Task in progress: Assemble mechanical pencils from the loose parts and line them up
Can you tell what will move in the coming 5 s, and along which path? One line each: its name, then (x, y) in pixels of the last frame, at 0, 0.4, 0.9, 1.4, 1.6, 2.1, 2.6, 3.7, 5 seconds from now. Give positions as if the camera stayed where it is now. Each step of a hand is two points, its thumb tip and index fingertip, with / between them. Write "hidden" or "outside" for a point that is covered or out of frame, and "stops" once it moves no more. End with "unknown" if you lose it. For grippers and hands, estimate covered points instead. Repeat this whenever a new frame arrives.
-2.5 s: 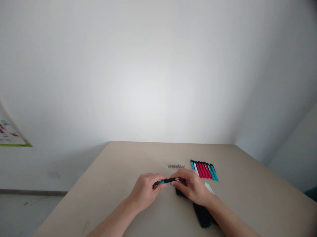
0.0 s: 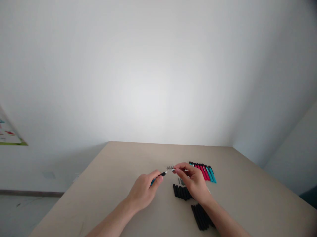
teal mechanical pencil: (155, 180) (155, 181) (156, 182) (156, 183) (157, 184) (157, 185) (157, 186) (162, 172) (156, 169)
black pencil grip section: (163, 174) (163, 176) (165, 178) (164, 180) (165, 181) (165, 182) (164, 183) (171, 171) (166, 176)
silver cone tip: (173, 170) (172, 172) (169, 177) (169, 179) (170, 180) (170, 181) (169, 182) hidden hidden
left hand: (163, 176)/(160, 186) (163, 178)/(159, 189) (164, 180)/(160, 190) (163, 182)/(159, 190) (163, 182)/(159, 191) (163, 183)/(160, 191) (164, 184)/(160, 192) (158, 172)/(155, 178) (150, 161)/(144, 156)
right hand: (177, 168)/(175, 170) (174, 170)/(172, 172) (170, 177)/(168, 177) (169, 181)/(168, 181) (170, 181)/(168, 181) (170, 183)/(168, 183) (169, 184)/(168, 186) (176, 171)/(179, 180) (167, 180)/(174, 189)

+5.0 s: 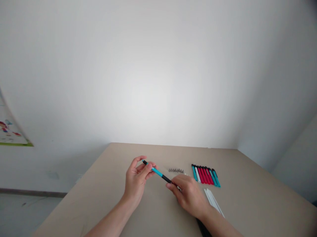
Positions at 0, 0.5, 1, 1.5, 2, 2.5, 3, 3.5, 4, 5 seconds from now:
teal mechanical pencil: (157, 172) (156, 174) (151, 175) (154, 176) (161, 178) (165, 179) (165, 189) (167, 213) (162, 200) (162, 196)
black pencil grip section: (167, 180) (164, 182) (158, 185) (162, 185) (169, 182) (175, 179) (171, 174) (165, 186) (169, 182) (170, 183)
silver cone tip: hidden hidden (164, 194) (167, 191) (170, 182) (172, 174) (174, 167) (165, 179) (171, 174) (174, 176)
left hand: (151, 164)/(145, 159) (150, 164)/(142, 160) (148, 163)/(141, 160) (149, 165)/(143, 162) (157, 170)/(150, 170) (162, 179)/(157, 181) (169, 185)/(167, 193) (175, 200)/(172, 206) (170, 186)/(166, 192) (169, 187)/(166, 194)
right hand: (168, 183)/(176, 193) (168, 183)/(173, 201) (174, 177)/(171, 192) (165, 194)/(169, 200) (169, 181)/(168, 195) (172, 179)/(171, 183) (172, 176)/(171, 170) (163, 186)/(168, 191) (168, 181)/(167, 179) (169, 181)/(168, 172)

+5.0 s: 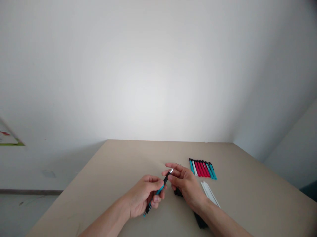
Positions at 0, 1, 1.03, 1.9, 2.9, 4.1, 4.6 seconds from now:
teal mechanical pencil: (159, 191) (157, 192) (157, 192) (157, 192) (158, 199) (158, 194) (157, 197)
black pencil grip section: (167, 178) (173, 170) (173, 170) (195, 163) (185, 170) (181, 170) (180, 169)
silver cone tip: (171, 170) (177, 164) (178, 163) (190, 160) (186, 167) hidden hidden
left hand: (167, 182)/(163, 188) (166, 184)/(164, 188) (166, 184)/(164, 188) (166, 185)/(164, 189) (169, 185)/(165, 194) (167, 180)/(166, 189) (168, 184)/(165, 193)
right hand: (167, 176)/(166, 167) (173, 168)/(173, 163) (174, 167)/(174, 162) (190, 165)/(191, 168) (175, 165)/(178, 172) (182, 162)/(176, 166) (184, 159)/(176, 163)

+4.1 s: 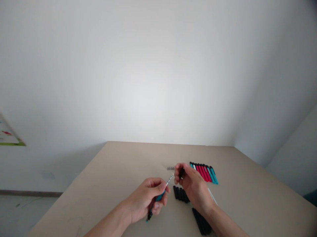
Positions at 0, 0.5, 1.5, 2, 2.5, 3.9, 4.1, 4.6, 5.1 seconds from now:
black pencil grip section: (182, 173) (181, 172) (170, 181) (168, 184) (167, 185) (166, 188) stops
silver cone tip: hidden hidden (176, 173) (173, 176) (173, 177) (172, 181) (171, 180) (172, 181) (173, 183)
right hand: (184, 165)/(177, 169) (185, 162)/(178, 166) (173, 173)/(169, 173) (170, 176)/(168, 182) (168, 180)/(168, 183) (167, 181)/(169, 186) (168, 182)/(170, 186) (168, 183)/(169, 187) (167, 185)/(167, 188)

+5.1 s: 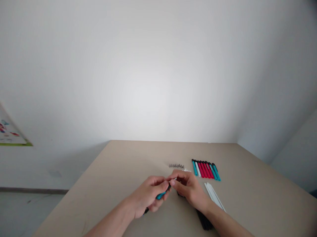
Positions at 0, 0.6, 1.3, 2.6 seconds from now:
teal mechanical pencil: (161, 196) (162, 190) (158, 171) (139, 165)
black pencil grip section: (169, 187) (170, 182) (165, 184) (138, 178)
silver cone tip: (175, 180) (176, 174) (172, 196) (137, 185)
left hand: (172, 180)/(168, 191) (170, 176)/(170, 189) (154, 162)/(151, 156) (144, 160)/(144, 164)
right hand: (169, 182)/(169, 185) (172, 172)/(174, 180) (164, 188)/(172, 188) (165, 189)/(163, 189)

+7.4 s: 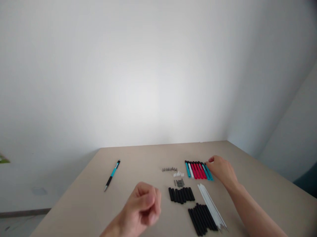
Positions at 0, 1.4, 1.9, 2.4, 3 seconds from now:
teal pencil barrel with black top: (207, 170) (203, 164) (196, 162) (192, 160) (160, 189)
left hand: (153, 189)/(153, 205) (131, 172)/(132, 168) (111, 171)/(112, 166) (111, 171)/(112, 165) (161, 191)/(163, 191)
right hand: (209, 163)/(209, 163) (202, 159)/(202, 160) (196, 160)/(196, 160) (193, 159)/(193, 160) (165, 183)/(163, 179)

